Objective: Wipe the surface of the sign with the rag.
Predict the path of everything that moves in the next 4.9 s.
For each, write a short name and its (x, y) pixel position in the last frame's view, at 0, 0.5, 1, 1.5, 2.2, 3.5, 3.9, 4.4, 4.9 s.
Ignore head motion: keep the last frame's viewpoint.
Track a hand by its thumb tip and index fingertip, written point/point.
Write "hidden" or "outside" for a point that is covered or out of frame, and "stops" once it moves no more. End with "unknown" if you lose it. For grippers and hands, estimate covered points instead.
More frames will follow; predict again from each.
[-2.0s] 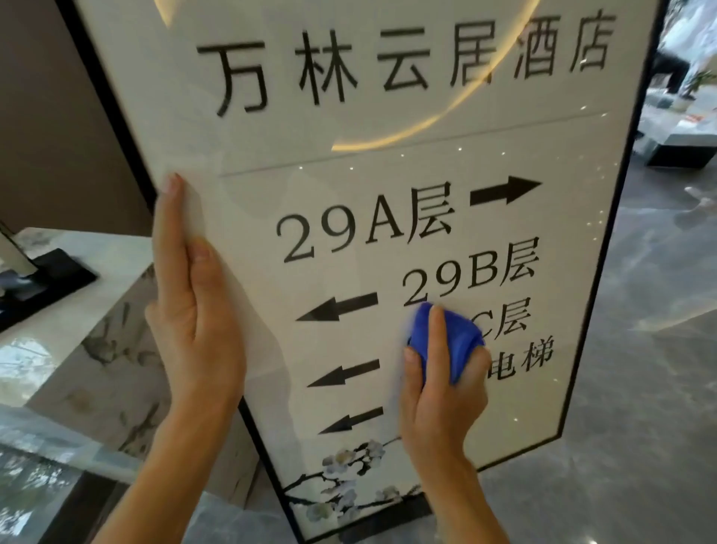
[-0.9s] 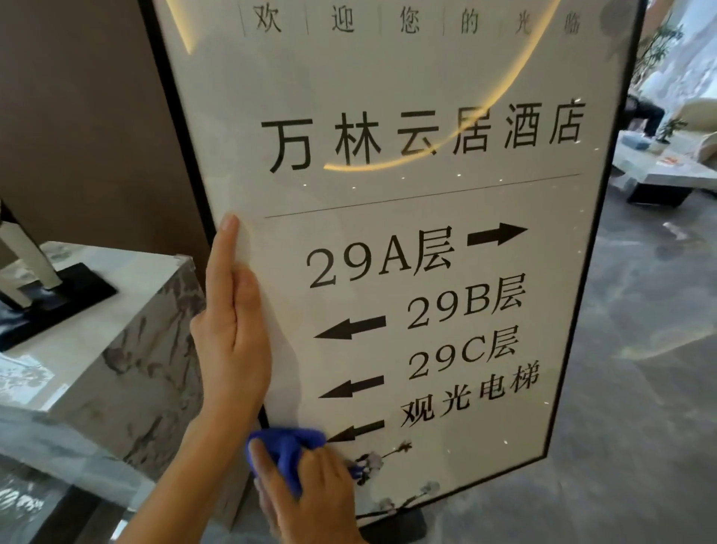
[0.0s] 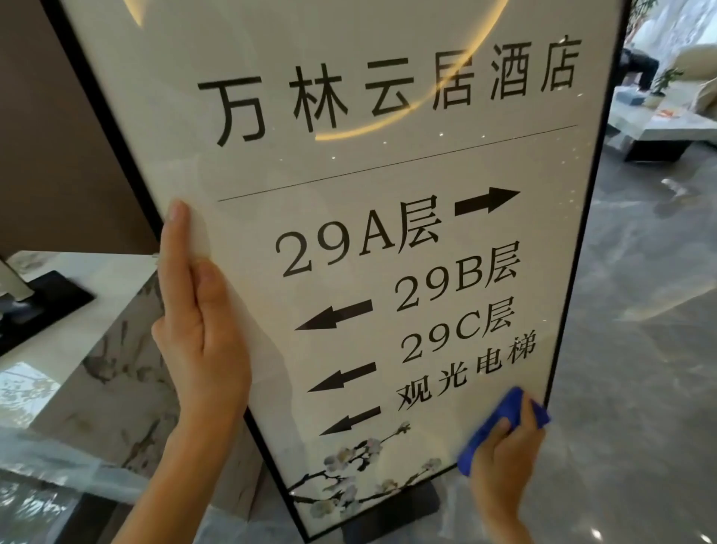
blue cleaning rag: (503, 424) (322, 428) (525, 202) (497, 208) (191, 62) (211, 58) (219, 132) (557, 130) (394, 209)
left hand: (198, 272)/(180, 217) (199, 266)/(176, 214) (203, 265)/(178, 213) (204, 265)/(184, 214) (220, 251)/(194, 192) (211, 270)/(193, 213) (210, 258)/(190, 196) (205, 244)/(190, 190) (213, 272)/(199, 213)
right hand: (508, 415)/(528, 391) (294, 437)/(291, 401) (514, 195)/(527, 163) (477, 197)/(504, 175) (158, 95)/(150, 21) (179, 90)/(177, 32) (208, 163)/(174, 106) (574, 105)/(582, 91) (367, 211)/(365, 195)

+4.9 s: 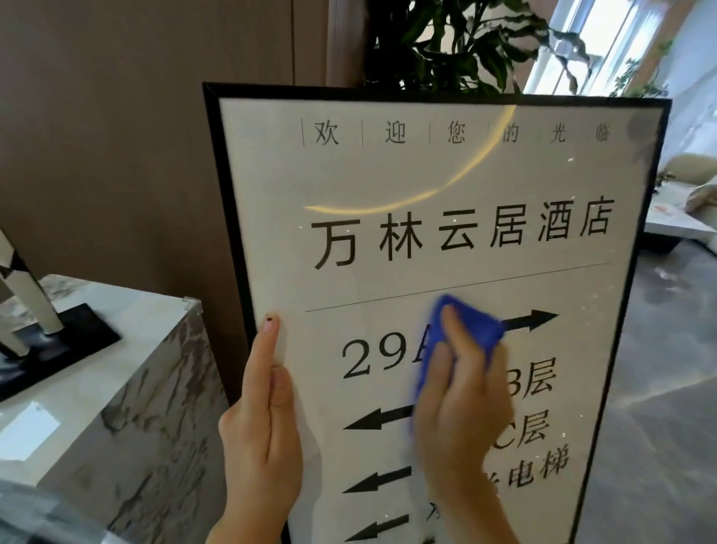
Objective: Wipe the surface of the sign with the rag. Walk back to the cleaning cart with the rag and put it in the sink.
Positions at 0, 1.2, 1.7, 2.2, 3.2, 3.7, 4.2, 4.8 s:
blue cleaning rag: (462, 337) (590, 380) (425, 451) (420, 478) hidden hidden hidden outside
left hand: (285, 375)/(291, 326) (280, 366)/(286, 317) (274, 370)/(281, 325) (271, 367)/(268, 324) unknown
right hand: (438, 337)/(431, 313) (616, 381)/(614, 363) (411, 437)/(408, 431) (382, 476)/(399, 465) unknown

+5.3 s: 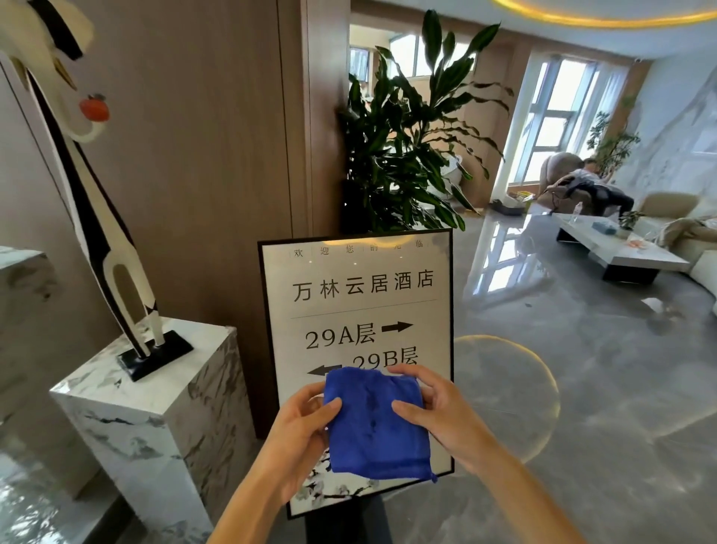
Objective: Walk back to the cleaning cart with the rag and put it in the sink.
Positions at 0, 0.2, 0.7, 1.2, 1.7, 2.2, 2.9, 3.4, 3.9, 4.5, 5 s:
blue cleaning rag: (376, 424) (384, 425) (382, 404) (375, 377) (374, 324) (403, 334) (428, 410) (461, 526) outside hidden hidden
left hand: (342, 403)/(344, 385) (347, 403)/(335, 368) (342, 396)/(345, 371) (321, 364)/(332, 359) (327, 301)/(332, 300) (358, 309)/(363, 308) (389, 380)/(393, 377) (423, 475)/(437, 477) outside unknown
right hand: (389, 403)/(387, 372) (398, 401)/(394, 386) (401, 399)/(399, 377) (399, 363)/(396, 353) (401, 302)/(404, 299) (431, 317)/(434, 315) (458, 406)/(464, 402) outside outside unknown

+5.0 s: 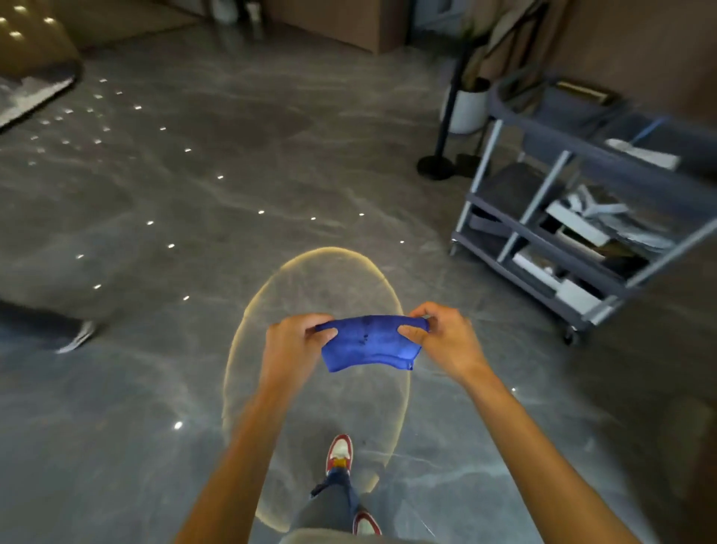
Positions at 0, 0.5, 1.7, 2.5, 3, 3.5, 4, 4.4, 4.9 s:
blue cleaning rag: (371, 342) (433, 264) (642, 183) (697, 127) outside outside outside (698, 183) (685, 194)
left hand: (329, 334)/(336, 330) (401, 247)/(410, 239) (616, 167)/(627, 160) (674, 119)/(684, 111) (702, 114)/(713, 106) outside (700, 158)/(707, 152) (679, 178)/(683, 174) (660, 197)/(666, 185)
right hand: (401, 331)/(406, 326) (463, 267)/(469, 261) (668, 194)/(674, 187) outside outside outside outside (713, 191)/outside (702, 203)/outside

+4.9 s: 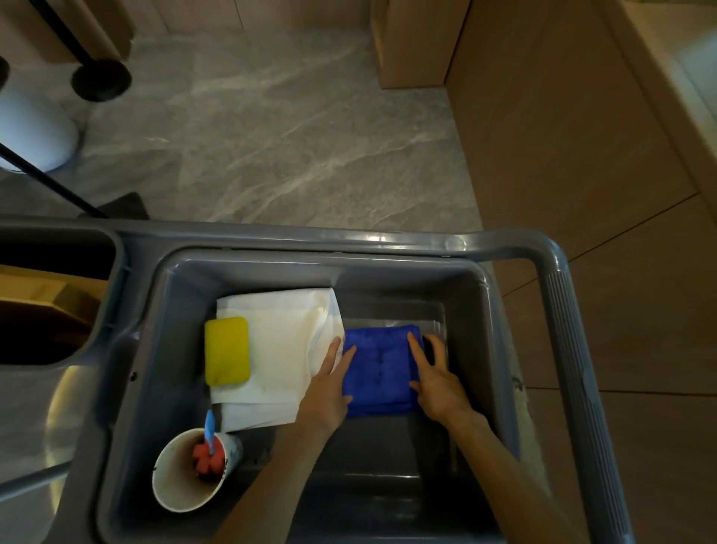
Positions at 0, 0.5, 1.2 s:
left hand: (352, 392)/(346, 345) (352, 360)/(345, 347) (364, 370)/(357, 352)
right hand: (412, 384)/(414, 329) (413, 369)/(409, 368) (393, 378)/(390, 355)

